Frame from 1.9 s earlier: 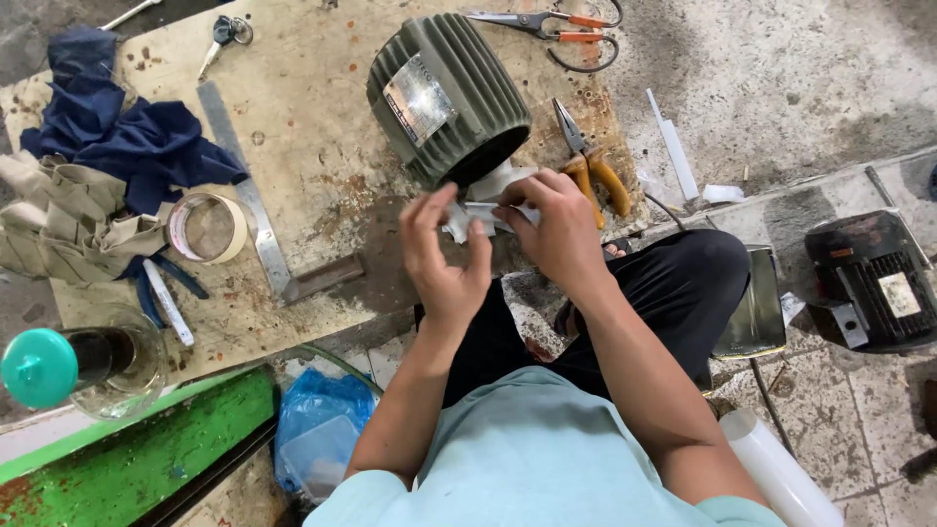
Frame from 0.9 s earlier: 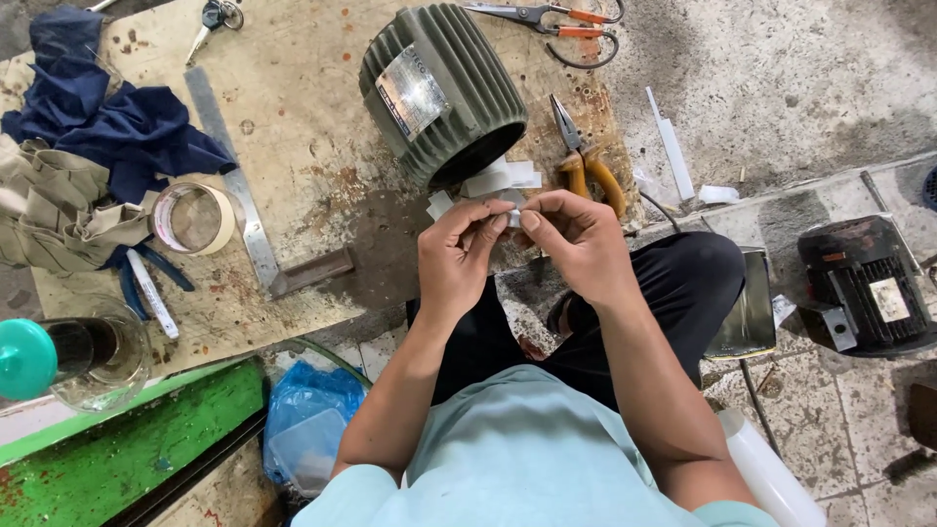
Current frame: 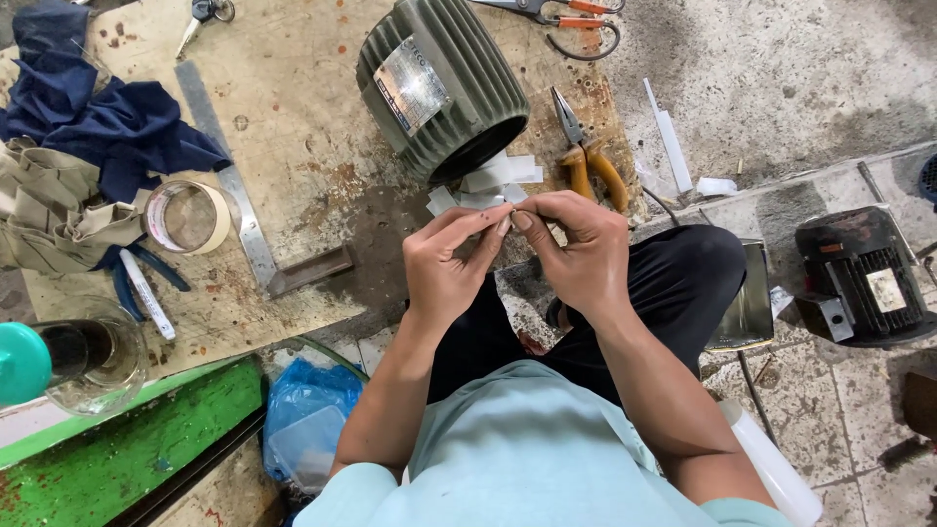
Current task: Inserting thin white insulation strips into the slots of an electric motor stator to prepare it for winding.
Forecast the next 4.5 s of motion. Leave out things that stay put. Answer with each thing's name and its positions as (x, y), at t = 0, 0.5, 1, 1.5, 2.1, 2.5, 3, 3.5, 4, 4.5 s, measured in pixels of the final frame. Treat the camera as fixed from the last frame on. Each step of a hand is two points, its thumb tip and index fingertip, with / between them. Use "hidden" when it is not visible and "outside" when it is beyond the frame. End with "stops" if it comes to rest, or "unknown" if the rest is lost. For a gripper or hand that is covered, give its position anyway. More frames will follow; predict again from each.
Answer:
yellow-handled needle-nose pliers: (581, 145) (581, 145) (581, 145) (608, 155) (554, 246) (553, 243) (598, 197) (580, 217) (582, 231) (584, 230)
small white insulation strip: (512, 214) (517, 211) (520, 218) (511, 211) (516, 209) (516, 205) (525, 213) (528, 218) (533, 217) (536, 221)
left hand: (506, 217)/(512, 205) (513, 215)/(510, 200) (513, 213)/(521, 212) (505, 218)/(506, 193) (516, 209)/(508, 187) (511, 209)/(509, 187) (521, 218)/(509, 202) (522, 226)/(515, 213) (527, 227)/(526, 213) (525, 229)/(528, 211)
right hand: (519, 210)/(516, 212) (526, 209)/(522, 210) (530, 220)/(535, 220) (600, 187)/(609, 133) (547, 273)/(530, 222) (533, 251)/(526, 213) (542, 224)/(566, 171) (543, 223)/(540, 231) (539, 217)/(552, 237) (547, 212)/(545, 215)

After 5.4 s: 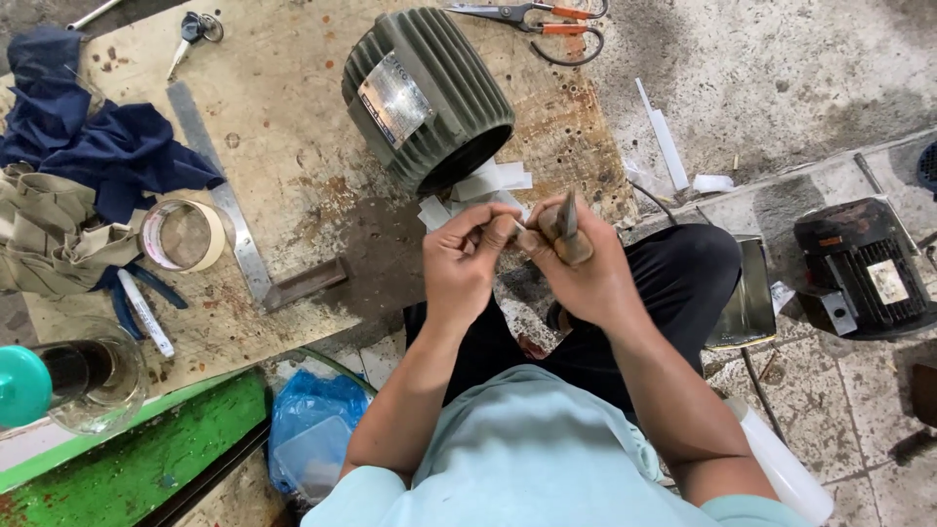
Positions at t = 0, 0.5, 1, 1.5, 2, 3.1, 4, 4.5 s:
yellow-handled needle-nose pliers: (567, 233) (553, 244) (543, 246) (557, 215) (559, 151) stops
small white insulation strip: (520, 224) (514, 215) (506, 211) (499, 212) (499, 225) (528, 224) (510, 224) (512, 230)
left hand: (509, 219)/(514, 217) (513, 222)/(506, 199) (511, 222)/(499, 199) (498, 217)/(491, 193) (507, 228)/(502, 183) (518, 229)/(519, 219) (509, 225)/(504, 207) (506, 230)/(504, 216)
right hand: (523, 238)/(529, 224) (536, 266)/(515, 220) (531, 262)/(517, 214) (540, 243)/(539, 184) (516, 235)/(509, 229) (540, 215)/(517, 205) (520, 215)/(517, 208) (521, 219)/(504, 218)

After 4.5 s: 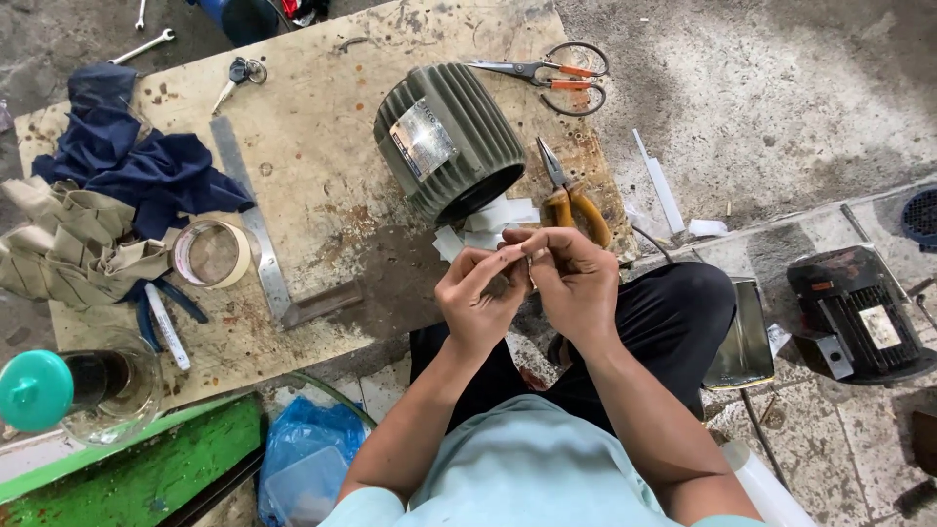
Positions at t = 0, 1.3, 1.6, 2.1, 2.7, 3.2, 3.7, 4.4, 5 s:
green finned motor stator: (448, 142) (448, 142) (452, 142) (455, 154) (464, 149) stops
small white insulation strip: (524, 255) (511, 210) hidden hidden hidden hidden hidden hidden hidden
left hand: (518, 255)/(517, 242) (465, 234)/(442, 213) (469, 216)/(362, 109) (476, 219)/(396, 106) (512, 213)/(449, 100) (512, 204)/(451, 97) stops
right hand: (533, 245)/(517, 243) (511, 221)/(511, 209) (487, 192)/(487, 186) (484, 201)/(480, 198) (503, 205)/(494, 191) (493, 205)/(494, 200) (493, 207)/(492, 196) (487, 212)/(486, 203) (488, 208)/(492, 192)

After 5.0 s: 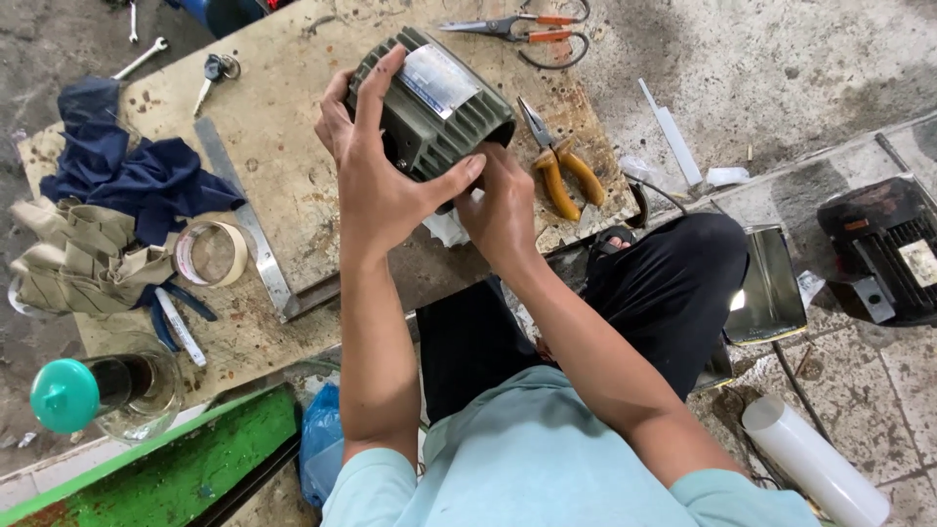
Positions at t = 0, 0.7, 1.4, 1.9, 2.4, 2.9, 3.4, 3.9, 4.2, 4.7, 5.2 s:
green finned motor stator: (430, 108) (431, 106) (431, 114) (412, 134) (412, 133) (403, 130) stops
small white insulation strip: hidden hidden hidden hidden (496, 191) (493, 203) (500, 204) (510, 223) (505, 212) (512, 204) (512, 192)
left hand: (476, 160)/(399, 58) (475, 163)/(401, 57) (451, 157)/(401, 61) (429, 194)/(353, 93) (420, 195)/(330, 105) (498, 219)/(472, 189) (495, 212)/(491, 185) (497, 225)/(500, 209) (492, 217)/(497, 203) (507, 219)/(504, 198) (506, 199)/(501, 186)
right hand: (465, 174)/(467, 157) (460, 182)/(474, 153) (472, 143)/(479, 152) (486, 189)/(499, 185) (495, 188)/(498, 178) (498, 217)/(508, 220) (511, 213)/(506, 192) (517, 226)/(513, 221) (507, 218)/(510, 212) (518, 197)/(514, 196) (520, 191)/(515, 191)

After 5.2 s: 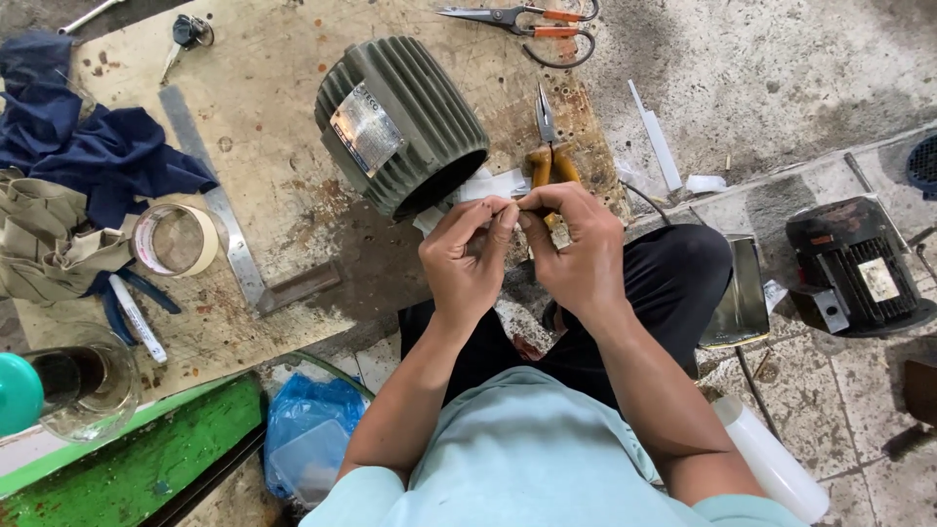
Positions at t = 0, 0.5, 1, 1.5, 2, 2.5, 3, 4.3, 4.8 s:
yellow-handled needle-nose pliers: (550, 145) (550, 145) (550, 145) (557, 145) (551, 238) (534, 251) (568, 218) (569, 237) (579, 223)
small white insulation strip: (517, 205) (499, 207) (500, 210) (492, 206) (510, 212) (495, 209) (506, 213) (524, 217) (524, 232)
left hand: (511, 212)/(506, 198) (490, 210)/(498, 205) (489, 216)/(497, 213) (486, 214)/(489, 195) (497, 213)/(497, 194) (497, 210)/(492, 191) (507, 218)/(487, 190) (512, 222)/(519, 210) (513, 236)/(519, 223)
right hand: (525, 205)/(521, 205) (510, 209)/(505, 211) (507, 218)/(503, 219) (555, 179)/(575, 119) (538, 251)/(526, 206) (524, 262)/(521, 218) (535, 235)/(541, 188) (524, 221)/(528, 223) (540, 219)/(540, 225)

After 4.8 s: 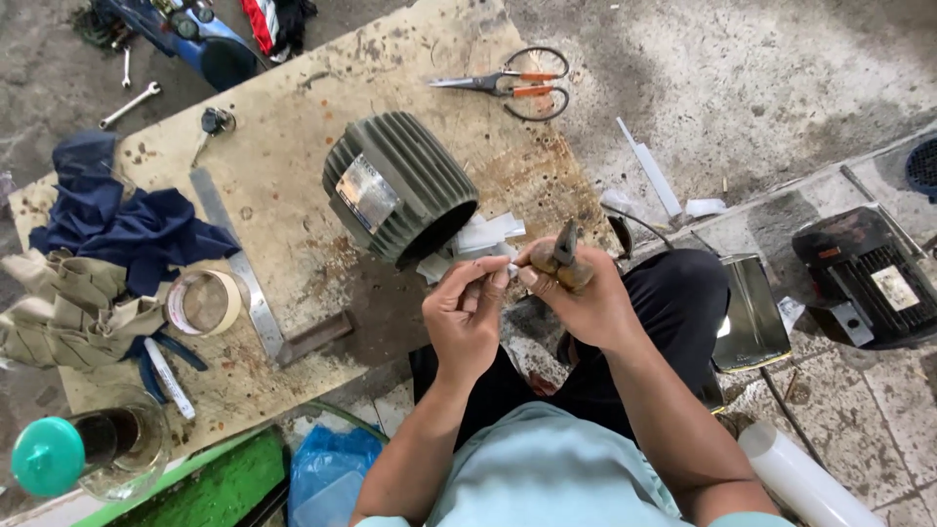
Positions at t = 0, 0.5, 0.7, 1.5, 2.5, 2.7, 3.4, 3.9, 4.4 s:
yellow-handled needle-nose pliers: (561, 259) (542, 274) (538, 280) (537, 279) (525, 219) stops
small white insulation strip: (512, 271) (508, 264) (506, 274) (497, 255) (494, 250) (500, 241) (493, 248) (492, 243) (493, 252)
left hand: (503, 276)/(508, 263) (500, 264)/(503, 260) (504, 266)/(506, 261) (496, 256)/(486, 238) (482, 250)/(495, 223) (488, 244)/(493, 221) (498, 253)/(497, 236) (488, 256)/(479, 244) (488, 256)/(482, 241)
right hand: (526, 258)/(527, 264) (520, 267)/(516, 260) (522, 274)/(517, 262) (522, 289)/(507, 256) (494, 262)/(486, 254) (508, 236)/(496, 224) (512, 242)/(498, 232) (507, 242)/(507, 239) (495, 243)/(494, 236)

